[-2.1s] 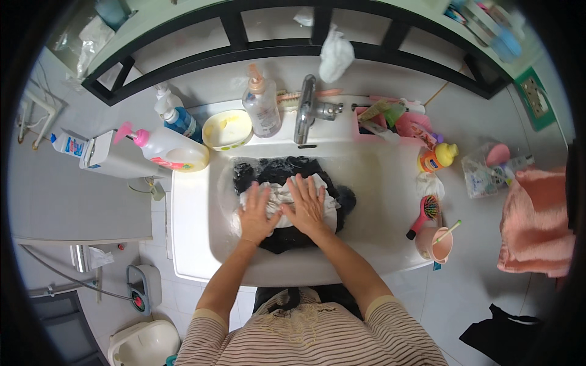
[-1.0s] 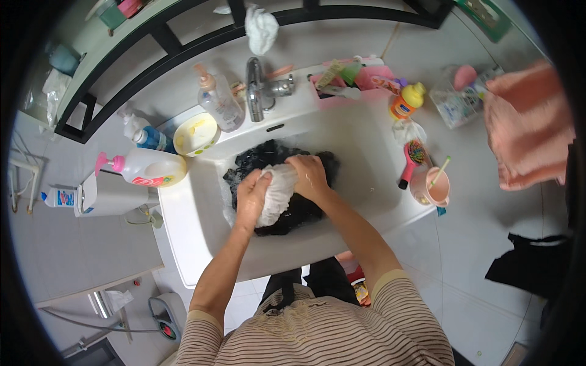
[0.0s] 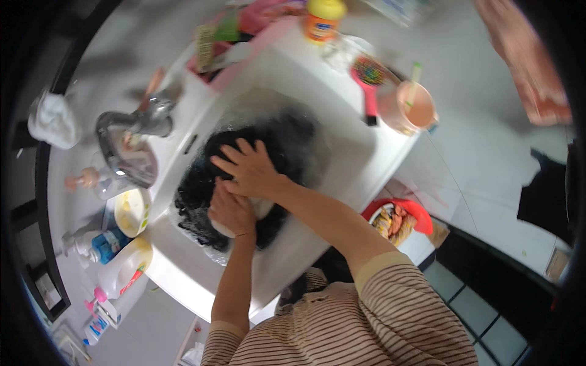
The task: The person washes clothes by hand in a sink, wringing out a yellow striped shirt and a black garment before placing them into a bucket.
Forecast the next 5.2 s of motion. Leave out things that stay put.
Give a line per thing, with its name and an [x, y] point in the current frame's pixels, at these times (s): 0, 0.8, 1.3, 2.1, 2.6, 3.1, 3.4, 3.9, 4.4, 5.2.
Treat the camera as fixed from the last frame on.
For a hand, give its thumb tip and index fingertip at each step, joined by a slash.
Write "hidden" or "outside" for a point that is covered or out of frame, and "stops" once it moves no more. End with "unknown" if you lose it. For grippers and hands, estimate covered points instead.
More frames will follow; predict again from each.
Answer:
white garment: [249, 210] [252, 230] stops
small black garment: [201, 192] [194, 190] [237, 188] [245, 175] [227, 185] [211, 205] [211, 182] [228, 181] [244, 176] [222, 204]
left hand: [234, 188]/[218, 179] [177, 205]/[174, 203] [210, 190]/[218, 180] [240, 171]/[238, 180] [176, 200]/[186, 200] [199, 222]/[195, 222] [203, 187]/[204, 187] [196, 194]/[178, 200] [218, 191]/[204, 188] [229, 225]/[219, 222]
right hand: [227, 183]/[219, 161] [229, 115]/[234, 113] [219, 168]/[219, 167] [239, 157]/[243, 154] [252, 135]/[261, 135] [200, 197]/[194, 181] [206, 163]/[206, 173] [241, 171]/[241, 163] [239, 156]/[238, 152] [228, 201]/[207, 195]

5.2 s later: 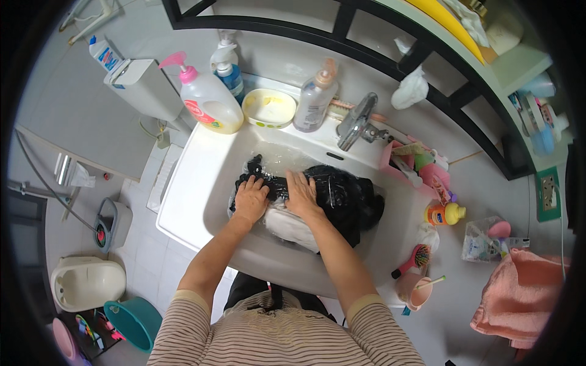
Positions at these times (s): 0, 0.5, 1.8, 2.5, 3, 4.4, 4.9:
small black garment: [276, 188] [290, 176] [280, 186] [292, 185] [316, 101] [308, 200] [282, 213]
left hand: [266, 201]/[266, 190] [245, 210]/[246, 198] [275, 206]/[277, 182] [281, 184]/[279, 181] [286, 73]/[295, 92] [294, 191]/[304, 187] [280, 201]/[287, 197]
right hand: [290, 194]/[291, 175] [315, 173]/[311, 157] [288, 201]/[291, 185] [306, 192]/[304, 172] [322, 120]/[339, 77] [322, 196]/[307, 185] [279, 181]/[294, 171]

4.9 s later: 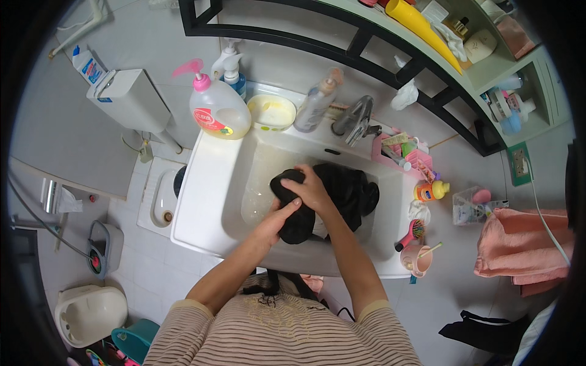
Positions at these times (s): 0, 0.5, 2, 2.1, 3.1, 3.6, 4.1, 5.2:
small black garment: [294, 209] [287, 206] [307, 193] [307, 193] [303, 200] [303, 207] [301, 216] [307, 343]
left hand: [294, 197]/[295, 194] [280, 197]/[297, 201] [287, 187]/[282, 181] [291, 189]/[286, 183] [326, 231]/[330, 226] [325, 229]/[326, 222] [304, 238]/[306, 236] [290, 341]/[282, 329]
right hand: [287, 180]/[297, 169] [321, 173]/[289, 167] [319, 186]/[318, 183] [318, 185]/[315, 183] [286, 198]/[283, 188] [288, 203]/[282, 194] [272, 199]/[271, 193] [305, 340]/[317, 347]

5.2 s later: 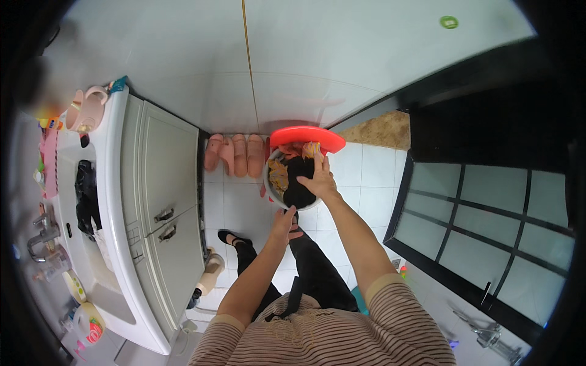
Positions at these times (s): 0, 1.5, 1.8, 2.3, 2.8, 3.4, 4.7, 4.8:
white garment: [103, 247] [90, 268] [73, 275] [114, 242] [107, 236] [106, 232] [105, 238] [104, 228]
small black garment: [299, 182] [143, 295] hidden hidden hidden hidden hidden hidden
left hand: [294, 208]/[285, 211] [90, 277]/[84, 272] [63, 271]/[57, 268] [109, 253]/[112, 255] [89, 246]/[90, 249] [90, 207]/[92, 214] [101, 253]/[104, 259] [93, 232]/[95, 236]
right hand: [299, 182]/[317, 156] [79, 243]/[77, 240] [49, 234]/[48, 231] [93, 229]/[91, 219] [94, 221]/[102, 219] [95, 213]/[100, 217] [93, 226]/[97, 226] [95, 217]/[99, 220]

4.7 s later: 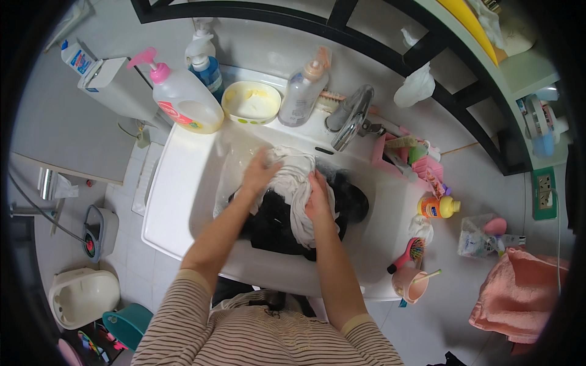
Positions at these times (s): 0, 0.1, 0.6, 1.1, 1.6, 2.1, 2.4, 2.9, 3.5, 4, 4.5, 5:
white garment: [295, 183] [306, 192] [297, 187] [302, 186] [314, 203] [299, 197] [301, 193] [312, 194] [325, 188] [319, 177] [296, 179] [298, 177]
left hand: [280, 163]/[269, 153] [310, 177]/[303, 170] [276, 144]/[269, 141] [284, 187]/[287, 176] [324, 186]/[320, 177] [286, 183]/[287, 158] [296, 196]/[295, 183] [302, 177]/[296, 169] [352, 202]/[360, 178] [257, 186]/[262, 172] [269, 206]/[273, 175] [289, 196]/[292, 183]
right hand: [314, 173]/[310, 169] [321, 177]/[314, 173] [319, 185]/[325, 181] [293, 190]/[299, 176] [321, 176]/[315, 173] [316, 195]/[329, 180] [305, 198]/[310, 189] [312, 212]/[331, 180] [301, 213]/[319, 182] [348, 190]/[364, 172] [301, 197]/[322, 175] [298, 194]/[304, 187]

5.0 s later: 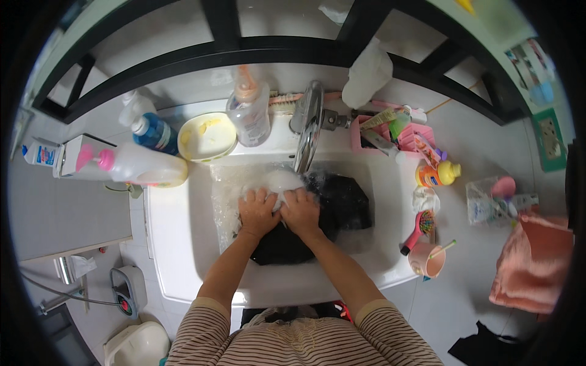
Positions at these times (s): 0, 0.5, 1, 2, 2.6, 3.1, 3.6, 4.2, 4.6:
white garment: [278, 187] [274, 181] [297, 192] [275, 190] [292, 197] [282, 208] [283, 217] [282, 202] [281, 204]
left hand: [277, 208]/[274, 195] [254, 188]/[244, 175] [305, 196]/[296, 189] [275, 194]/[269, 191] [284, 186]/[269, 176] [249, 190]/[244, 185] [272, 219]/[271, 207] [255, 195]/[254, 192] [240, 200]/[245, 196]
right hand: [285, 203]/[288, 193] [288, 193]/[291, 184] [312, 175]/[297, 176] [278, 192]/[285, 193] [308, 186]/[298, 184] [304, 213]/[303, 202] [276, 221]/[280, 215] [300, 206]/[304, 187] [313, 215]/[316, 203]

